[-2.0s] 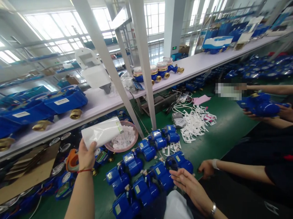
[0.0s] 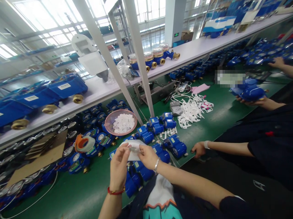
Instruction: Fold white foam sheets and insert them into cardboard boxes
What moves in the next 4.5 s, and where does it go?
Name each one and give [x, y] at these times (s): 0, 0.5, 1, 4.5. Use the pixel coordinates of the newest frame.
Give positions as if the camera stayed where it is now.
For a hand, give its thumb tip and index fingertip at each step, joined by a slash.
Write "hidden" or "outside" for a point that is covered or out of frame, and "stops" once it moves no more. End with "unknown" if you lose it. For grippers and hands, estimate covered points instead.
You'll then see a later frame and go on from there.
white glossy label backing sheet: [133, 150] [130, 155] [119, 152] hidden
small green label sticker: [130, 147] hidden hidden [160, 131]
left hand: [127, 150]/[125, 145] [117, 149]/[107, 144] [109, 153]/[117, 151] [163, 153]/[157, 135]
right hand: [136, 155]/[134, 154] [137, 154]/[137, 135] [128, 147]/[125, 132] [166, 142]/[160, 148]

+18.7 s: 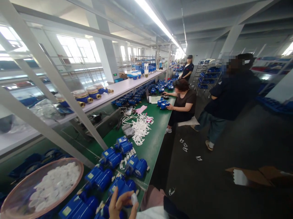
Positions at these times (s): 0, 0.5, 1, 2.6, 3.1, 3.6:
small white plastic cap: [135, 199] [138, 179] [141, 164] hidden hidden hidden
small green label sticker: [115, 184] [121, 167] [126, 154] hidden hidden [155, 121]

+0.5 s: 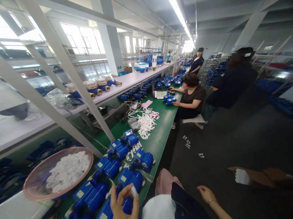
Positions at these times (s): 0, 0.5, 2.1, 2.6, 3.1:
small white plastic cap: [150, 172] [152, 158] hidden hidden hidden
small green label sticker: [133, 160] [136, 147] hidden hidden [161, 117]

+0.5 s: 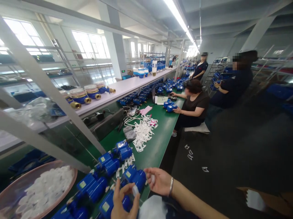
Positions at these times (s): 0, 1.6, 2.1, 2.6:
small green label sticker: [118, 175] hidden hidden [159, 126]
right hand: [148, 169]/[146, 170] [179, 140]/[177, 141] [169, 133]/[167, 129] [161, 122]/[161, 120]

